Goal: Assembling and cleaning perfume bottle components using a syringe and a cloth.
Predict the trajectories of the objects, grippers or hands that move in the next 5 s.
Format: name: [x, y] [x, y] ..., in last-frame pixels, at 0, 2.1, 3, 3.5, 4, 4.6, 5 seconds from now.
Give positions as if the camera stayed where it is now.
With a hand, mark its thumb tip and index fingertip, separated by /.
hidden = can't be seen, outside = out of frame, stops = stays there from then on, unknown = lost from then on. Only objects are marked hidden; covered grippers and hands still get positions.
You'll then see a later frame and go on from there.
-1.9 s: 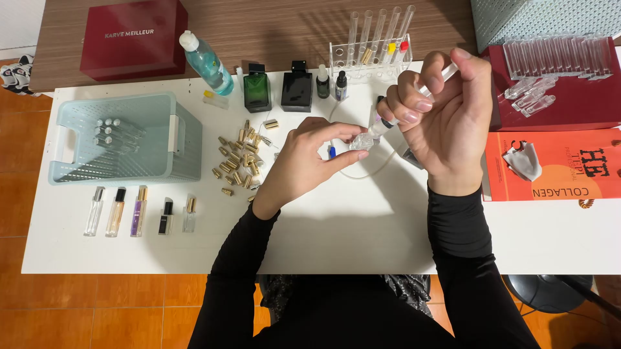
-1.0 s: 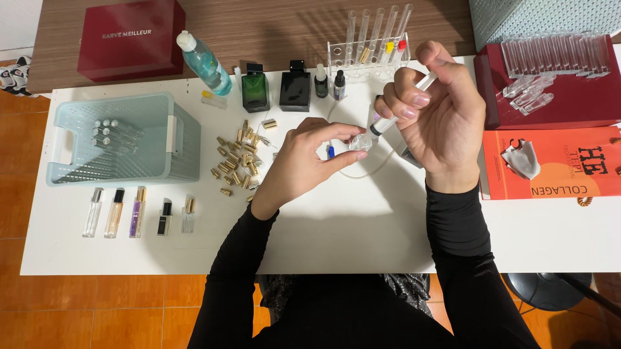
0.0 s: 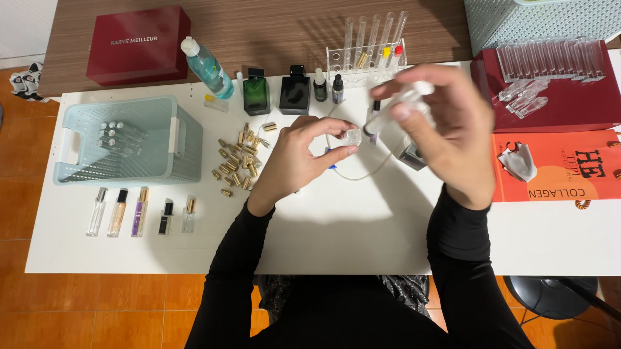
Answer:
clear plastic syringe: [393, 110] hidden hidden hidden [615, 197] [440, 129] [417, 135]
small clear glass perfume bottle: [350, 138] [356, 153] stops
clear tube with blue connector: [328, 142] [328, 142] [334, 134] [332, 127] [322, 133] [291, 139] [303, 153]
left hand: [354, 152]/[349, 128] [339, 151]/[338, 134] [335, 127]/[330, 121] [329, 129]/[330, 115] [348, 120]/[338, 123] [326, 120]/[334, 103] [339, 130]/[339, 116]
right hand: [394, 109]/[403, 80] outside unknown

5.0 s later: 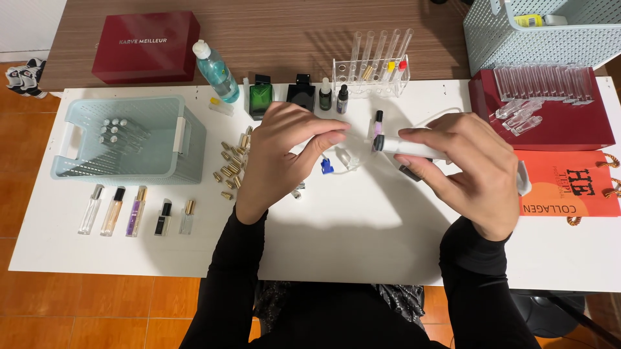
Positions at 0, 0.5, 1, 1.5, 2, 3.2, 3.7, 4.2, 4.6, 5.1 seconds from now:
clear plastic syringe: [415, 148] [410, 146] [410, 143] [408, 146] [409, 149] [561, 144] [580, 138] [394, 139] [378, 130] [356, 136]
clear tube with blue connector: [328, 150] [327, 150] [326, 150] [341, 123] [342, 122] [434, 104] [450, 86] [318, 100] [310, 98] [311, 101]
left hand: [341, 139]/[342, 126] [344, 134]/[350, 123] [344, 130]/[348, 121] [336, 124]/[354, 122] [338, 126]/[357, 123] [372, 145]/[373, 137] [364, 142]/[368, 97] [367, 120]/[396, 118] [351, 114]/[385, 114] [331, 106]/[356, 121]
right hand: [397, 160]/[412, 133] [390, 158]/[400, 133] [392, 152]/[400, 129] [391, 155]/[395, 129] [390, 156]/[396, 131] [541, 145]/[559, 126] [558, 140]/[574, 112] [396, 147]/[416, 108] [389, 149]/[402, 151] [370, 172]/[381, 174]

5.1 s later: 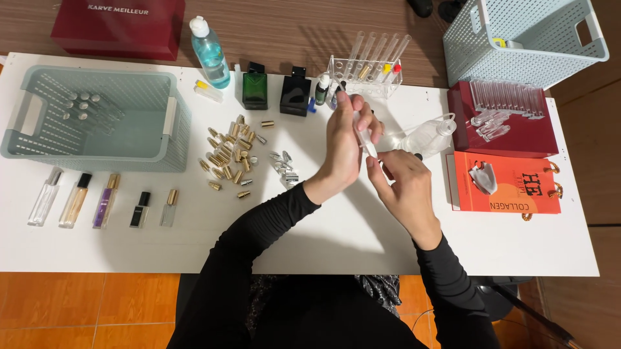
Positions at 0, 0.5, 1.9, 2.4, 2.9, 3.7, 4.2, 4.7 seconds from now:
clear plastic syringe: [359, 126] [357, 130] [333, 126] [333, 126] [329, 131] [383, 102] [477, 81] [456, 72]
clear tube with blue connector: [316, 87] [318, 79] [302, 102] [301, 97] [298, 97] [318, 84] [376, 103] [388, 120]
left hand: [337, 94]/[360, 111] [330, 80]/[350, 95] [314, 85]/[325, 104] [307, 84]/[323, 98] [299, 84]/[320, 97] [336, 75]/[357, 76] [384, 123]/[384, 86] [392, 114]/[394, 101]

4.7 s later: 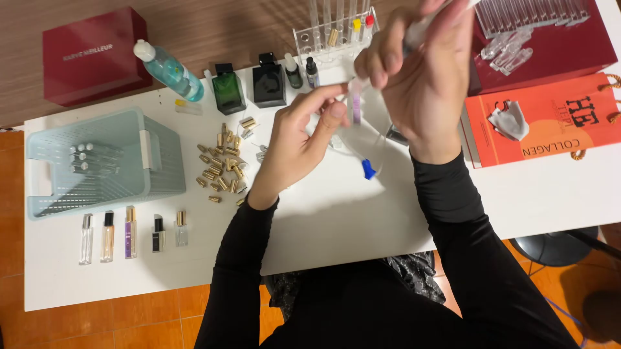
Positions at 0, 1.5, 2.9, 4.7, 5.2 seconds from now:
clear plastic syringe: [412, 39] [475, 55] [352, 113] hidden hidden
small clear glass perfume bottle: [337, 143] [337, 143] [337, 143] [330, 145] [338, 128]
clear tube with blue connector: [342, 121] [320, 165] [221, 76] [332, 153] [332, 153]
left hand: [347, 111]/[352, 91] [334, 116]/[343, 137] [296, 106]/[295, 88] [338, 158]/[328, 136] [343, 144]/[333, 124]
right hand: [473, 11]/[424, 27] [572, 29]/[479, 77] [329, 131]/[316, 103] unknown

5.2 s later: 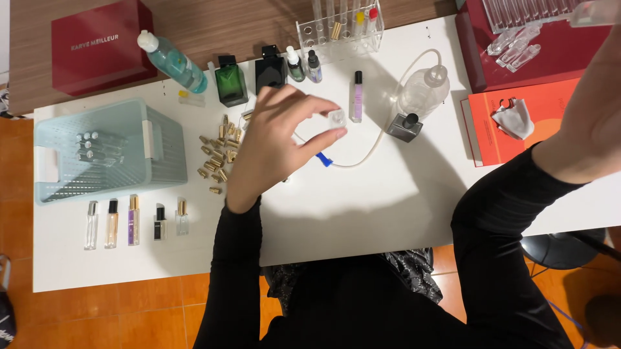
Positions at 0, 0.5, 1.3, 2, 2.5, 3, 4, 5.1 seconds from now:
clear plastic syringe: hidden [552, 30] [538, 22] [526, 28] [563, 19] [560, 19] [458, 69] [446, 63]
small clear glass perfume bottle: [336, 119] [316, 132] [339, 129] [358, 119] [360, 114] [363, 115] [364, 126] [342, 121]
left hand: [341, 136]/[331, 114] [322, 150]/[313, 124] [340, 142]/[327, 117] [363, 137]/[355, 111] [363, 135]/[354, 106] [364, 134]/[357, 105] [373, 142]/[367, 114] [356, 134]/[347, 108]

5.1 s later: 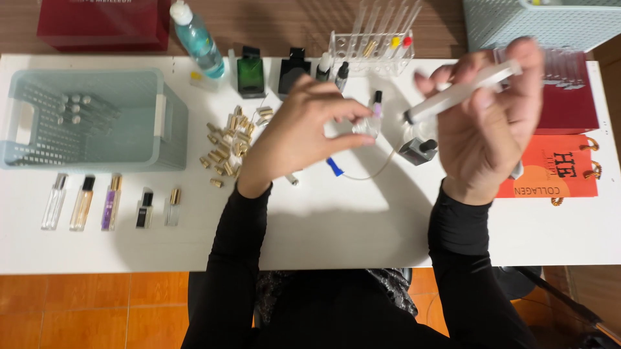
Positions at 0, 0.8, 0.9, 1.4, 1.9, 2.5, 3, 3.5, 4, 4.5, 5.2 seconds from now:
clear plastic syringe: [458, 93] [381, 129] [374, 133] [340, 149] stops
small clear glass perfume bottle: [366, 126] [280, 77] [280, 81] [302, 89] [364, 113] [363, 115] [361, 111] [363, 114] [364, 113] [364, 111] [367, 136]
silver spray pump top: hidden hidden hidden hidden [398, 82] [389, 84] [371, 102] [374, 103] [376, 101] [369, 96] [375, 128]
left hand: [370, 142]/[364, 117] [279, 100]/[254, 79] [283, 105]/[267, 76] [311, 109]/[298, 80] [366, 134]/[364, 102] [364, 136]/[362, 105] [362, 131]/[351, 106] [364, 135]/[357, 109] [365, 135]/[358, 104] [366, 132]/[357, 104] [185, 80]/[235, 122]
right hand: [471, 91]/[490, 60] [295, 121]/[291, 107] [276, 126]/[274, 117] [304, 118]/[297, 101] [404, 91]/[416, 68] [394, 91]/[405, 70] [378, 110]/[373, 89] [376, 115]/[385, 58] [375, 113]/[394, 48] [369, 109]/[356, 89] [397, 129]/[383, 126]

